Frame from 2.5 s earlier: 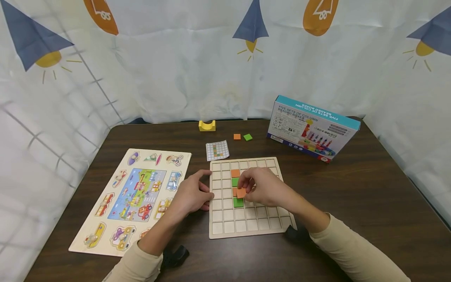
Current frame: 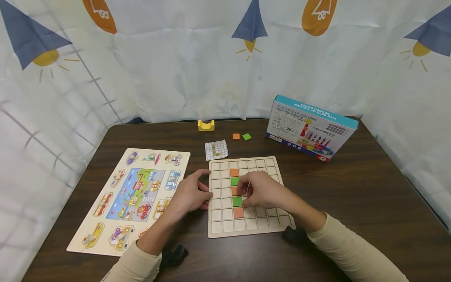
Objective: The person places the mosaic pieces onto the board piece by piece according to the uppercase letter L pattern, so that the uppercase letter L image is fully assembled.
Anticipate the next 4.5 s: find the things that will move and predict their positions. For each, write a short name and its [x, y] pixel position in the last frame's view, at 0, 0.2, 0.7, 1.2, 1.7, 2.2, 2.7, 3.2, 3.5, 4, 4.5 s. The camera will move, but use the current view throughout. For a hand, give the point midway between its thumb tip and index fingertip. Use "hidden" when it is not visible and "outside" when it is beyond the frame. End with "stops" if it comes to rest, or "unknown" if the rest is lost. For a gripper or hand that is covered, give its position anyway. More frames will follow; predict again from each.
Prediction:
green square mosaic tile: [247, 136] [247, 136] [247, 136] [245, 137] [244, 137] [246, 137] [246, 137] [245, 138] [245, 140] [246, 145] [248, 153]
right hand: [234, 203] [237, 192] [237, 158] [233, 137] [234, 134] [238, 136] [239, 137] [238, 138] [238, 141] [239, 147] [241, 154]

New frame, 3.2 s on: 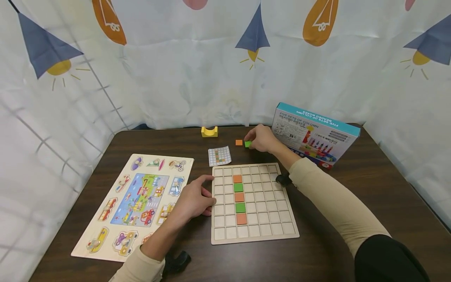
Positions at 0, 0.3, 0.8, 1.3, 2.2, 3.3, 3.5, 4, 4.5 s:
green square mosaic tile: [248, 144] [248, 146] [249, 152] [251, 159] [255, 178] [254, 199] [254, 205] [253, 215] [253, 218]
right hand: [241, 144] [241, 147] [242, 153] [244, 161] [248, 179] [248, 203] [248, 209] [248, 219] [249, 220]

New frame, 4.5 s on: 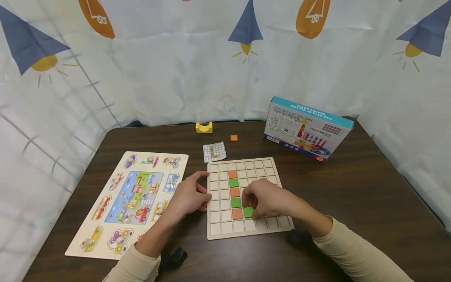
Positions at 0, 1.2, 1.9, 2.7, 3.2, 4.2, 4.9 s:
right hand: [244, 215] [241, 211] [241, 197] [240, 172] [237, 157] [230, 138] [227, 138]

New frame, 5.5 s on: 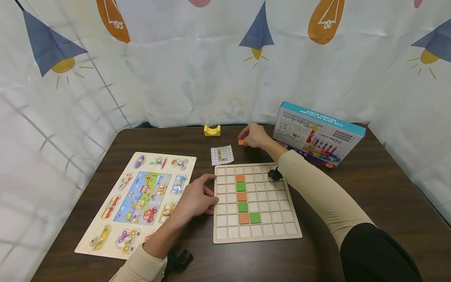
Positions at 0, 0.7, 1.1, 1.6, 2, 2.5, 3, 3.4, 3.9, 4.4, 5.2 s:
orange square mosaic tile: [241, 142] [244, 143] [245, 143] [246, 145] [248, 149] [250, 156] [256, 164] [257, 171] [261, 184] [266, 197] [267, 209]
right hand: [235, 142] [237, 142] [238, 144] [240, 147] [242, 151] [244, 157] [249, 165] [251, 173] [256, 186] [261, 199] [261, 214]

